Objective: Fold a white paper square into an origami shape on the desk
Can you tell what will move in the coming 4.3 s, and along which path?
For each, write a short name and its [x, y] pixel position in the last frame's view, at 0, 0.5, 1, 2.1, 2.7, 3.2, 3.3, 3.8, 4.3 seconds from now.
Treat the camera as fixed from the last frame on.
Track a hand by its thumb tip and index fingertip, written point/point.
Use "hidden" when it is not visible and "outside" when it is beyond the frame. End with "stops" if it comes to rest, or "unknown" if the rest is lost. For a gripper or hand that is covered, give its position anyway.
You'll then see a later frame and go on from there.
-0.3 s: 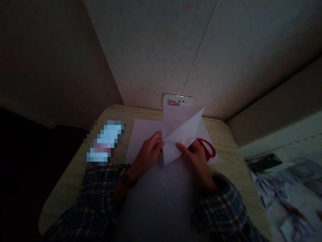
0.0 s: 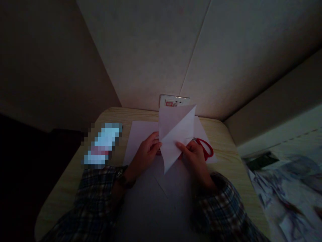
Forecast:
folded white paper square: [175, 133] [174, 131] [173, 132] [171, 128] [170, 126] [166, 123] [165, 123] [162, 121] [164, 124]
left hand: [164, 143]/[165, 134] [163, 141]/[164, 135] [163, 141]/[162, 134] [167, 142]/[162, 142] [164, 141]/[160, 141] [161, 138]/[156, 139] [161, 138]/[155, 139] [156, 136]/[150, 135] [156, 136]/[150, 139]
right hand: [177, 143]/[179, 153] [182, 140]/[184, 148] [190, 137]/[187, 146] [173, 146]/[177, 157] [172, 147]/[171, 155] [170, 148]/[168, 155] [170, 148]/[168, 154] [167, 150]/[167, 157] [169, 148]/[172, 158]

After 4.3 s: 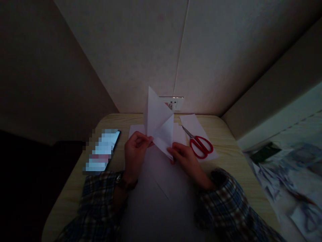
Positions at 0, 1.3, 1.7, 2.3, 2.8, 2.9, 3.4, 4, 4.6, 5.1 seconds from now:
folded white paper square: [159, 124] [166, 140] [169, 146] [180, 151] [176, 160] [180, 172] [175, 166] [177, 170] [176, 185] [174, 190]
left hand: [153, 138]/[147, 141] [152, 140]/[158, 137] [159, 147]/[163, 146] [164, 153]/[169, 153] [165, 154]/[170, 154] [171, 155]/[173, 151] [171, 150]/[171, 147] [174, 157]/[174, 148] [176, 161]/[177, 158] [177, 166]/[179, 162]
right hand: [167, 148]/[171, 157] [175, 146]/[173, 134] [176, 149]/[170, 144] [182, 151]/[182, 154] [184, 151]/[179, 157] [183, 148]/[177, 152] [175, 146]/[173, 145] [175, 146]/[176, 145] [178, 141]/[179, 147] [181, 140]/[176, 145]

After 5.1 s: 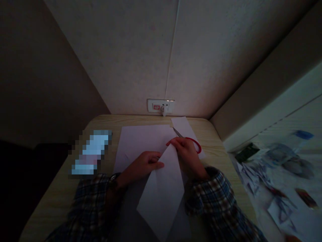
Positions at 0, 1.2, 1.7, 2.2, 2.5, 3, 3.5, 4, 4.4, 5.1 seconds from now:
folded white paper square: [163, 190] [161, 177] [159, 175] [159, 172] [157, 164] [155, 159] [155, 165] [165, 160] [162, 159] [159, 171]
left hand: [167, 166]/[169, 163] [160, 152]/[159, 159] [158, 151]/[157, 157] [156, 147]/[155, 154] [152, 144]/[152, 150] [146, 140]/[146, 144] [143, 137]/[148, 137] [152, 146]/[154, 139] [158, 148]/[159, 145] [157, 149]/[156, 154]
right hand: [171, 141]/[167, 146] [165, 144]/[165, 152] [164, 147]/[162, 151] [163, 145]/[164, 153] [164, 146]/[167, 155] [164, 145]/[170, 156] [163, 149]/[167, 162] [176, 139]/[165, 148] [169, 143]/[166, 150] [161, 151]/[161, 159]

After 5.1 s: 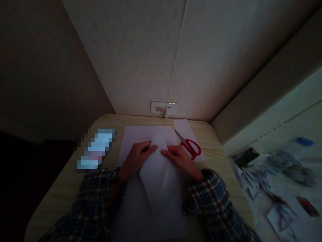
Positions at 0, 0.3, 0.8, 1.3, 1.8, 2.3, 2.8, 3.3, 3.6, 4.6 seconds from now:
folded white paper square: [159, 169] [157, 177] [156, 183] [155, 177] [161, 154] [156, 141] [155, 138] [155, 135] [154, 132] [158, 142]
left hand: [158, 148]/[157, 153] [157, 149]/[155, 150] [149, 140]/[149, 145] [144, 135]/[148, 145] [154, 143]/[153, 150] [146, 136]/[144, 143] [143, 135]/[142, 142] [144, 135]/[145, 140] [143, 135]/[143, 141] [155, 143]/[156, 150]
right hand: [162, 151]/[161, 158] [158, 156]/[164, 165] [155, 161]/[164, 168] [157, 156]/[162, 165] [169, 141]/[166, 146] [173, 141]/[169, 132] [171, 146]/[164, 146] [164, 154]/[156, 150] [165, 154]/[159, 152] [172, 144]/[172, 149]

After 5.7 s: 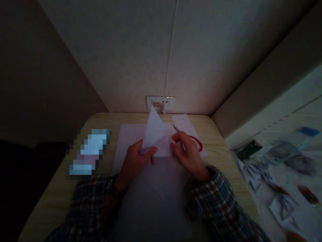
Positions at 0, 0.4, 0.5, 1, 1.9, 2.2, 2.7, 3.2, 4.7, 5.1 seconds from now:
folded white paper square: [158, 138] [161, 141] [161, 141] [158, 144] [156, 144] [155, 144] [155, 144] [154, 149] [156, 151] [156, 151]
left hand: [158, 148]/[155, 150] [159, 150]/[155, 150] [158, 149]/[155, 147] [145, 138]/[144, 140] [142, 136]/[142, 141] [142, 136]/[142, 141] [148, 139]/[146, 138] [153, 141]/[151, 138] [142, 134]/[146, 140] [143, 136]/[146, 142]
right hand: [172, 143]/[172, 143] [169, 141]/[172, 146] [170, 140]/[172, 147] [163, 148]/[166, 158] [161, 149]/[165, 158] [163, 147]/[165, 159] [162, 148]/[164, 159] [163, 146]/[167, 159] stops

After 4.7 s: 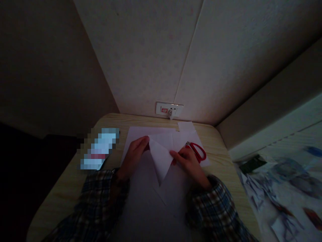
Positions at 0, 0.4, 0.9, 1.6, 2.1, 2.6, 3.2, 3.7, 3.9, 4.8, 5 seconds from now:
left hand: [151, 138]/[154, 143] [152, 139]/[154, 145] [154, 141]/[153, 147] [157, 143]/[155, 146] [154, 142]/[154, 147] [152, 141]/[153, 146] [157, 143]/[156, 142] [159, 146]/[158, 146] [159, 146]/[157, 146] [157, 146]/[155, 146] [155, 144]/[153, 146]
right hand: [169, 151]/[172, 164] [169, 151]/[172, 165] [169, 151]/[172, 164] [167, 153]/[170, 164] [167, 154]/[172, 165] [166, 154]/[171, 167] [165, 154]/[170, 166] [164, 151]/[166, 160] stops

